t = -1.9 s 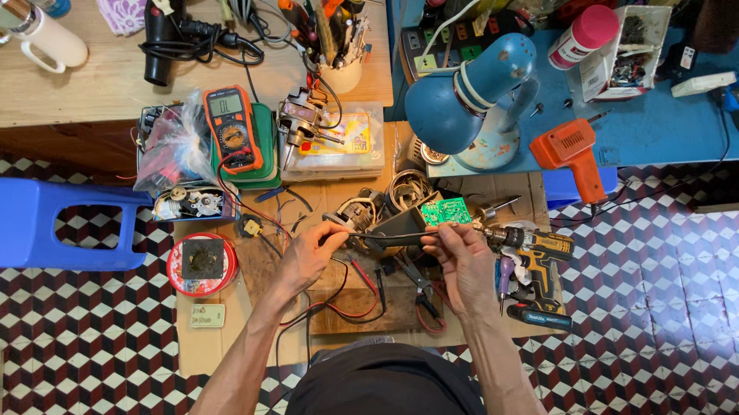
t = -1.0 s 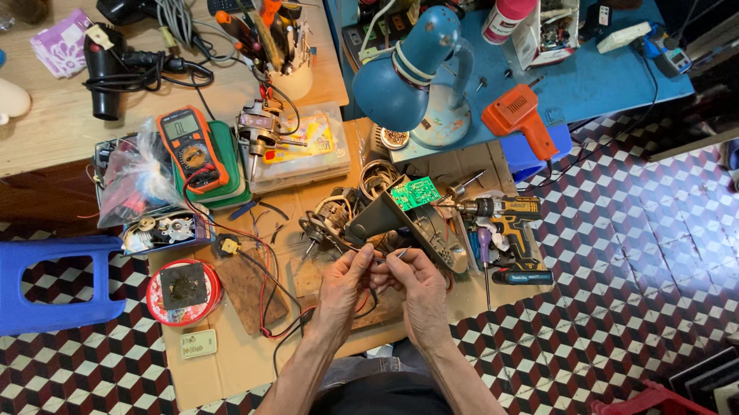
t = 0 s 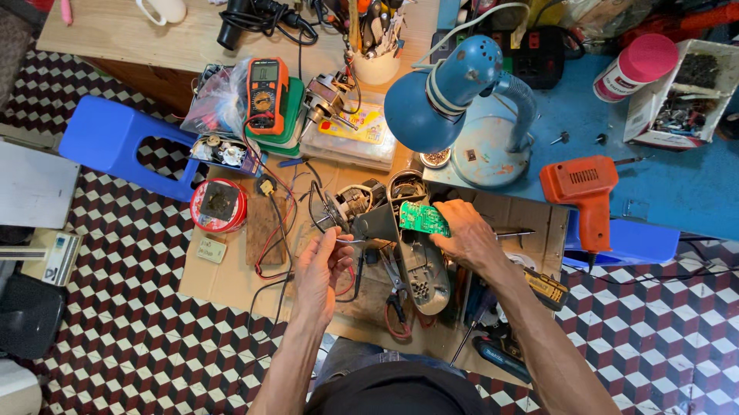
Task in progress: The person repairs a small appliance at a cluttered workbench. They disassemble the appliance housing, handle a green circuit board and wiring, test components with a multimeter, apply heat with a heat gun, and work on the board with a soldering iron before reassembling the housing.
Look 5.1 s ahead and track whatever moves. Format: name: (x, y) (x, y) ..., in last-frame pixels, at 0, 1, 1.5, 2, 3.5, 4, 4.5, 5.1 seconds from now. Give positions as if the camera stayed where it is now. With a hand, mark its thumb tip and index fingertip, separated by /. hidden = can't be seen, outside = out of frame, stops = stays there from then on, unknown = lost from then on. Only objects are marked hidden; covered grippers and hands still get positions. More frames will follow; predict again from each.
green circuit board: (424, 219) (463, 261) (463, 254) (475, 252) (425, 261) (441, 266) stops
black power cord: (330, 228) (344, 221) (337, 216) (341, 215) (365, 175) (362, 178) (364, 183) (369, 189)
left hand: (327, 232)/(336, 232) (347, 220)/(359, 222) (339, 218)/(351, 219) (343, 216)/(354, 217) (381, 173)/(384, 178) (378, 176)/(380, 183) (377, 182)/(380, 187) (381, 186)/(384, 191)
right hand: (430, 238)/(435, 200) (480, 278)/(468, 272) (484, 271)/(470, 262) (501, 265)/(476, 261) (420, 280)/(445, 261) (408, 228)/(417, 219) (398, 232)/(403, 223) (411, 233)/(410, 224)

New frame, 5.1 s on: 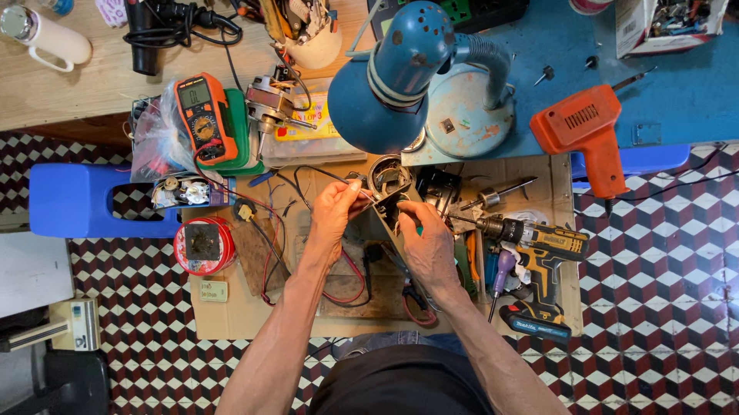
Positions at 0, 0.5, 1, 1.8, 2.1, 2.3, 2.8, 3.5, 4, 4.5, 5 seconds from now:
grey plastic appliance housing: (394, 231) (394, 231) (394, 231) (394, 231) (394, 231) (394, 231) (394, 231) (394, 231) (394, 231) (394, 231) (418, 255)
black power cord: (346, 182) (359, 199) (353, 196) (355, 191) (356, 190) (358, 190) (361, 195) (383, 207) (390, 209) (427, 211) (437, 228)
left hand: (358, 175)/(364, 178) (366, 191)/(370, 201) (363, 190)/(371, 199) (372, 189)/(367, 202) (379, 193)/(365, 207) (379, 193)/(363, 208) (377, 191)/(378, 200) (391, 222)/(378, 206) (376, 201)/(354, 193) (388, 211)/(380, 195) (399, 209)/(410, 228)
right hand: (405, 216)/(402, 206) (391, 211)/(390, 201) (389, 210)/(386, 209) (384, 209)/(383, 208) (385, 211)/(383, 211) (383, 210)/(383, 209) (380, 212)/(383, 209) (404, 210)/(403, 212) (426, 234)/(430, 233) (501, 212)/(497, 210) (477, 214)/(469, 213)

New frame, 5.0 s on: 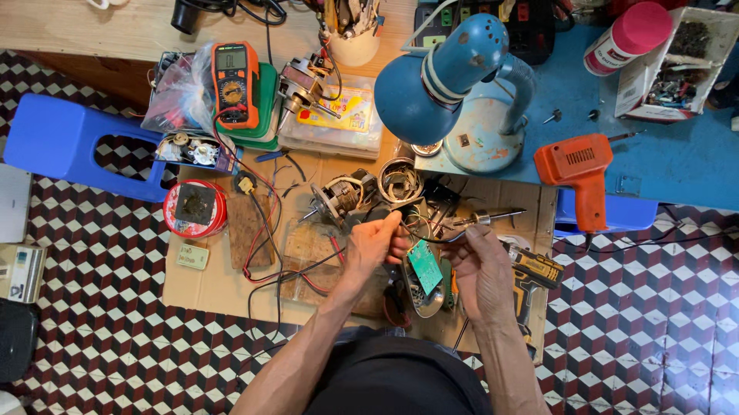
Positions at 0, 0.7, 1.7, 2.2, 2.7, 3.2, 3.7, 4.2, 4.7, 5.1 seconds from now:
green circuit board: (424, 266) (424, 266) (424, 266) (424, 266) (405, 248) (414, 255) (398, 257) (393, 254) (386, 259) (383, 270)
grey plastic appliance housing: (417, 256) (417, 255) (412, 261) (404, 256) (389, 240) (391, 236) (388, 235) (382, 231) (371, 238) (370, 249)
black power cord: (432, 240) (430, 237) (423, 247) (411, 242) (379, 213) stops
left hand: (401, 215)/(406, 235) (414, 224)/(421, 232) (404, 246)/(384, 239) (390, 242)/(373, 221) (374, 222)/(358, 204) (373, 217)/(357, 199) (367, 221)/(356, 203) (354, 231)/(342, 211) (342, 243)/(329, 223) (342, 256)/(329, 238)
right hand: (473, 232)/(466, 230) (453, 225)/(450, 216) (466, 241)/(461, 239) (434, 256)/(436, 247) (398, 264)/(419, 232) (408, 267)/(428, 244) (390, 272)/(413, 244) (389, 274)/(407, 244) (385, 281)/(398, 247) (384, 289)/(395, 253)

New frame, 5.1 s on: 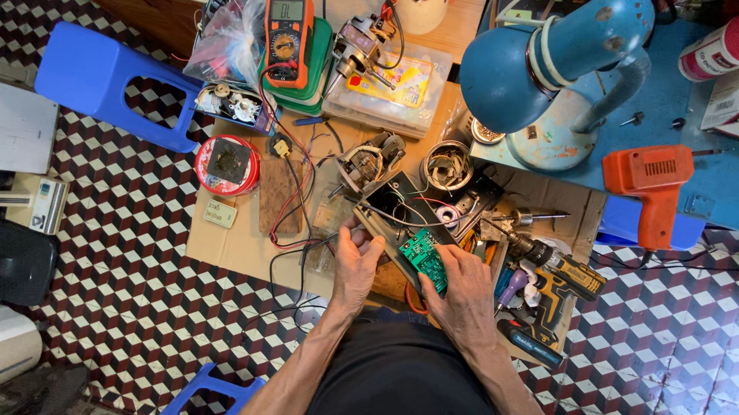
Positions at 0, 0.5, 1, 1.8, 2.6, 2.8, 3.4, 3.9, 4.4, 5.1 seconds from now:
green circuit board: (425, 259) (425, 254) (411, 260) (412, 250) (386, 262) (371, 266) (349, 274) (415, 257) (419, 256) (424, 259)
grey plastic appliance housing: (408, 234) (408, 231) (391, 234) (391, 230) (385, 237) (367, 242) (343, 251) (409, 231) (417, 227) (421, 230)
black power cord: (398, 219) (398, 219) (388, 218) (384, 196) (387, 193) (370, 198) (353, 204) (417, 194) (412, 221) (425, 237)
left hand: (379, 238)/(366, 217) (380, 232)/(369, 212) (361, 234)/(352, 212) (355, 229)/(346, 208) (345, 218)/(361, 213) (328, 224)/(342, 218) (300, 233)/(304, 228) (377, 216)/(381, 205) (386, 207)/(389, 197) (390, 209)/(395, 198)
right hand: (421, 278)/(439, 244) (442, 249)/(439, 242) (412, 221)/(404, 208) (409, 212)/(410, 201) (416, 228)/(411, 221) (396, 236)/(393, 223) (373, 238)/(371, 226) (440, 226)/(438, 218) (426, 247)/(424, 234) (455, 227)/(435, 234)

